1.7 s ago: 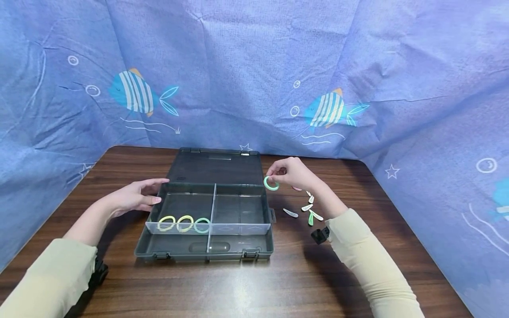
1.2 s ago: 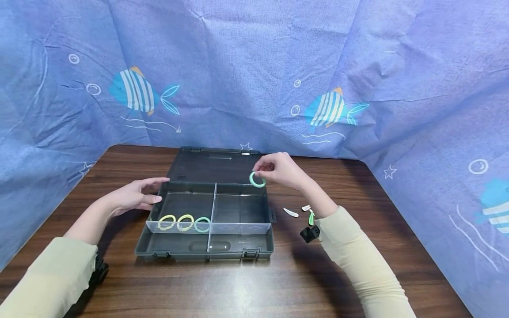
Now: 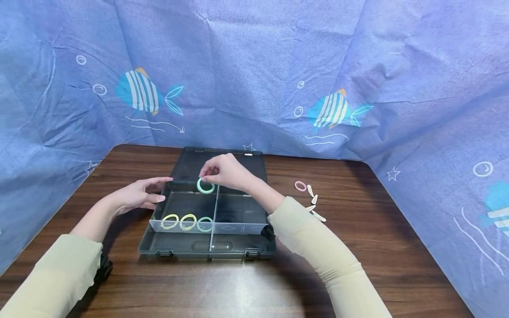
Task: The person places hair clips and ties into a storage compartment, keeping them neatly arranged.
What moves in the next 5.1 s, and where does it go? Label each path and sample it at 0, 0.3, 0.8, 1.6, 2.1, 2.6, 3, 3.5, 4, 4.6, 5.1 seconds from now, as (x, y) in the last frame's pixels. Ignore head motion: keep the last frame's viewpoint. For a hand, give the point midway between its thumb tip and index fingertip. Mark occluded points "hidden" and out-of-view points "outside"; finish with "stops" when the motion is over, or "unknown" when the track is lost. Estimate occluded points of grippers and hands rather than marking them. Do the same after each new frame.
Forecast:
green hair tie: (205, 185) (194, 191) (184, 197) (178, 203) stops
right hand: (200, 180) (189, 187) (180, 192) (173, 199) (169, 200) (168, 200) (172, 198) (181, 199) (200, 196) (233, 202) (271, 202)

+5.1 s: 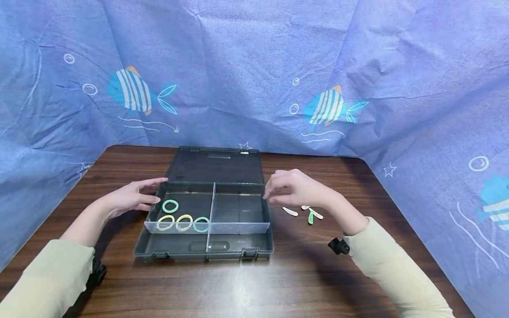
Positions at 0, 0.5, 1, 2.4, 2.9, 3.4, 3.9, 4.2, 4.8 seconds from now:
pink hair tie: (297, 184) (297, 184) (297, 184) (297, 184) (297, 186) (297, 186) (296, 185) (294, 183) (285, 176)
right hand: (267, 201) (292, 189) (301, 181) (296, 181) (297, 183) (296, 183) (294, 182) (292, 180) (283, 172)

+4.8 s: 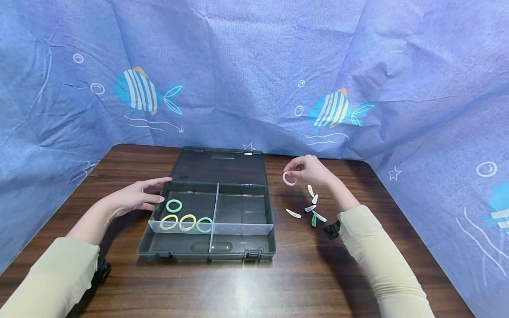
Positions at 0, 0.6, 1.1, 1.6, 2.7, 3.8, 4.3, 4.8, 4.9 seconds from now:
pink hair tie: (289, 178) (275, 174) (258, 171) (235, 176) (195, 191) (191, 207) stops
right hand: (287, 174) (272, 169) (255, 166) (231, 170) (189, 186) (184, 204) (183, 203) (189, 195) (191, 193)

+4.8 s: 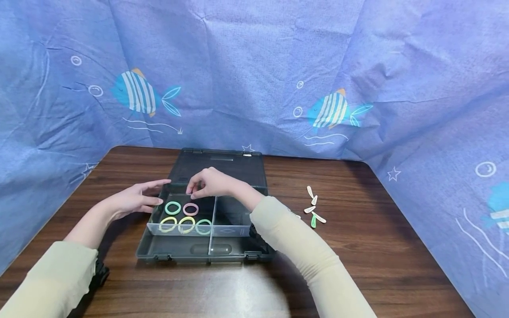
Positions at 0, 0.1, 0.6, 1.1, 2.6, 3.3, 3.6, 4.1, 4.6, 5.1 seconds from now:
white snap hair clip: (292, 214) (292, 214) (292, 214) (292, 214) (292, 214) (292, 213) (291, 214) (291, 214) (285, 209) (269, 207)
right hand: (188, 197) (190, 194) (204, 187) (226, 183) (291, 213) (291, 215) (292, 216) (290, 215) (284, 210) (267, 207)

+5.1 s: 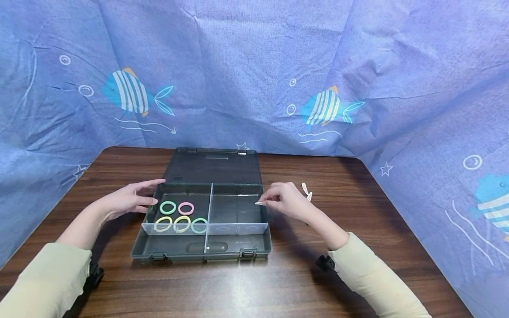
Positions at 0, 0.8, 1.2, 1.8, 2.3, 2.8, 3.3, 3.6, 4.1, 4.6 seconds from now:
white snap hair clip: (263, 204) (232, 210) (221, 218) stops
right hand: (261, 204) (229, 211) (218, 219) (219, 223) (220, 223) (226, 219) (243, 214) (258, 208) (280, 203) (295, 203)

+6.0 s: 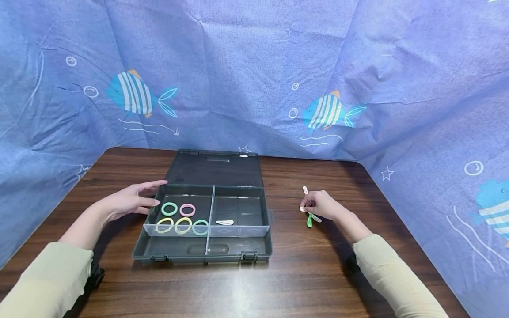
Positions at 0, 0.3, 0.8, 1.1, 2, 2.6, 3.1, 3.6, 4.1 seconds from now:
white snap hair clip: (305, 208) (306, 209) (302, 207) (300, 204) (275, 192) (252, 189) (234, 196) (226, 211) (224, 216)
right hand: (304, 211) (305, 211) (301, 206) (298, 203) (272, 191) (250, 188) (234, 196) (224, 211) (222, 216)

